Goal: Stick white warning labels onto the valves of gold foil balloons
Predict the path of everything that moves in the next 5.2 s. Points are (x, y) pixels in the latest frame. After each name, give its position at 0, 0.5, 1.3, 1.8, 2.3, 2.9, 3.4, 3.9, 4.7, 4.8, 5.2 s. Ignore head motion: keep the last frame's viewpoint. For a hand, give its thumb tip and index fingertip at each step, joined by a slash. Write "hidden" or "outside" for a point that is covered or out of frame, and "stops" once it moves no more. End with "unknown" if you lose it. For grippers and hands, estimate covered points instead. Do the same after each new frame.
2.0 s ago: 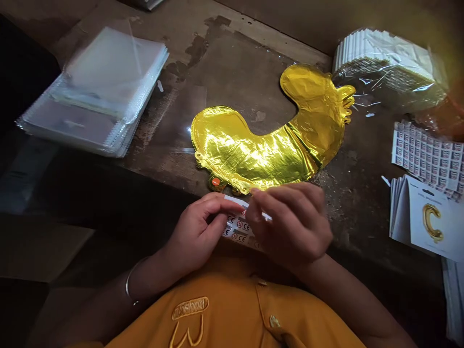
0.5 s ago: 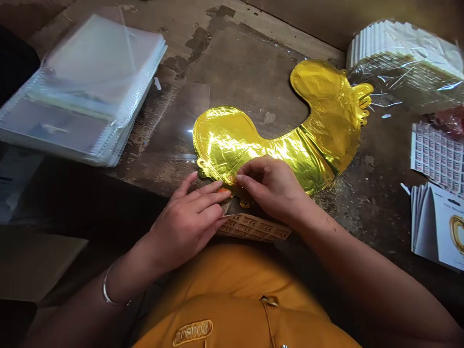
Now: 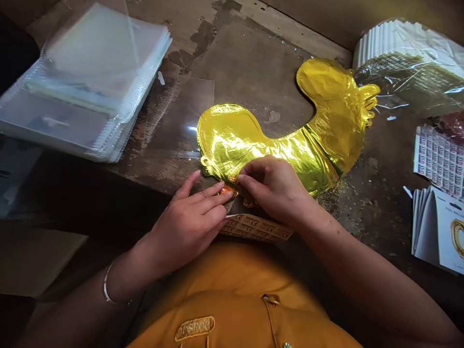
sheet of white warning labels: (252, 227) (252, 228) (238, 229) (246, 231) (252, 231) (255, 232) (254, 230) (257, 234) (266, 250) (265, 249) (252, 251)
gold foil C balloon: (283, 153) (283, 153) (283, 153) (289, 156) (295, 150) (297, 148) (277, 144) (342, 110) stops
left hand: (223, 216)/(224, 221) (222, 217)/(224, 222) (213, 221)/(215, 224) (215, 220)/(212, 224) (228, 210)/(225, 206) (236, 210)/(229, 211) (230, 208)/(227, 210) (233, 217)/(228, 219) (256, 247)/(257, 231) (256, 247)/(256, 232) (255, 246)/(255, 235)
right hand: (240, 176)/(239, 185) (239, 179)/(238, 187) (237, 202)/(229, 195) (243, 180)/(236, 181) (245, 163)/(256, 181) (255, 170)/(254, 179) (301, 144)/(295, 146) (405, 109)/(384, 111) (286, 241)/(290, 243) (284, 234)/(287, 237) (264, 252)/(259, 246)

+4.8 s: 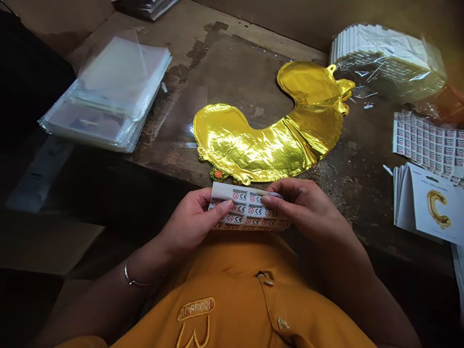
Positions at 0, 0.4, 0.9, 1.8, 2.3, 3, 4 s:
sheet of white warning labels: (248, 209) (237, 208) (237, 203) (247, 212) (251, 208) (245, 208) (238, 199)
left hand: (238, 203)/(242, 198) (238, 203)/(241, 200) (235, 207)/(236, 217) (234, 209)/(242, 208) (239, 207)/(242, 212) (228, 207)/(221, 168) (212, 192)/(220, 192)
right hand: (263, 196)/(267, 201) (245, 207)/(241, 203) (241, 206)/(243, 207) (260, 195)/(259, 199) (255, 204)/(253, 198) (256, 174)/(257, 179) (230, 162)/(232, 170)

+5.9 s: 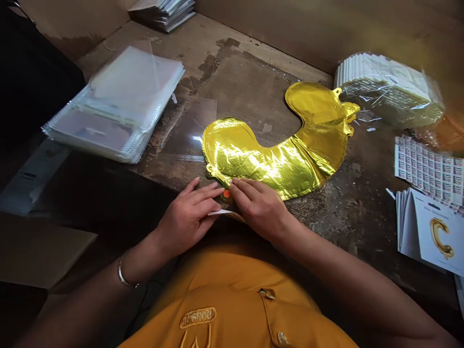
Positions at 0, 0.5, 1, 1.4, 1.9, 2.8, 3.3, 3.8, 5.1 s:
sheet of white warning labels: (231, 216) (233, 222) (244, 219) (250, 226) (251, 223) (250, 215) (252, 233) (253, 241) (246, 238)
gold foil C balloon: (276, 166) (276, 166) (279, 156) (282, 150) (274, 152) (324, 120) stops
left hand: (218, 210)/(220, 212) (221, 218)/(222, 222) (223, 208)/(221, 210) (236, 205)/(235, 207) (235, 202)/(235, 207) (234, 211)/(230, 209) (247, 232)/(249, 220) (242, 236)/(254, 227) (246, 233)/(242, 221)
right hand: (235, 196)/(230, 186) (235, 194)/(230, 193) (237, 171)/(246, 184) (244, 153)/(249, 172) (262, 169)/(255, 174) (277, 225)/(271, 203) (267, 229)/(274, 224) (278, 222)/(280, 217) (261, 228)/(257, 232)

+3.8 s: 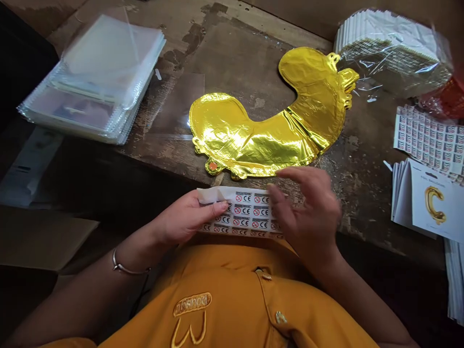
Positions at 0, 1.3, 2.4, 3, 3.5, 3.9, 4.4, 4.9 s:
sheet of white warning labels: (243, 212) (236, 210) (235, 203) (240, 207) (244, 207) (244, 203) (235, 194) (233, 192)
gold foil C balloon: (268, 145) (268, 145) (268, 145) (268, 145) (268, 145) (268, 145) (268, 145) (261, 123)
left hand: (232, 207)/(245, 200) (235, 204)/(232, 195) (233, 209)/(235, 183) (233, 205)/(245, 206) (238, 209)/(245, 211) (234, 209)/(246, 202) (211, 183)/(212, 186) (211, 183)/(216, 186)
right hand: (267, 192)/(269, 187) (251, 199)/(247, 204) (246, 205)/(243, 208) (253, 200)/(250, 201) (248, 204)/(246, 198) (247, 200)/(249, 208) (227, 152)/(227, 158) (231, 146)/(231, 153)

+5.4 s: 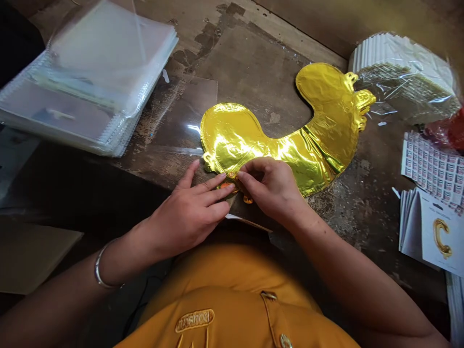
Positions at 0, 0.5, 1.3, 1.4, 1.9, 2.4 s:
sheet of white warning labels: (246, 222) (247, 222) (232, 224) (232, 222) (253, 228) (254, 219)
gold foil C balloon: (284, 155) (284, 155) (284, 155) (284, 155) (287, 158) (305, 133)
left hand: (222, 211)/(224, 214) (223, 211)/(224, 215) (212, 219)/(213, 223) (208, 220)/(209, 223) (220, 218)/(221, 223) (231, 205)/(230, 209)
right hand: (239, 174)/(239, 183) (240, 175)/(238, 182) (244, 198)/(232, 184) (242, 196)/(230, 182) (257, 157)/(267, 169) (311, 119)/(310, 118)

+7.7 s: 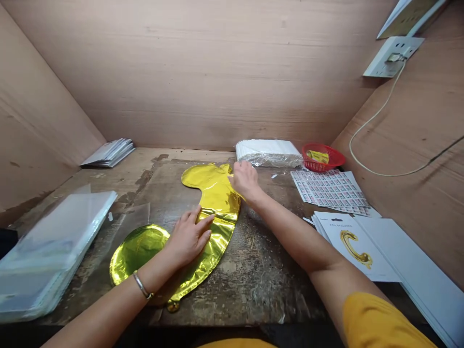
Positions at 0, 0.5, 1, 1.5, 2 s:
right hand: (229, 171)/(233, 164) (244, 184)/(246, 179) (243, 182)/(245, 175) (250, 200)/(250, 190) (260, 276)/(253, 263)

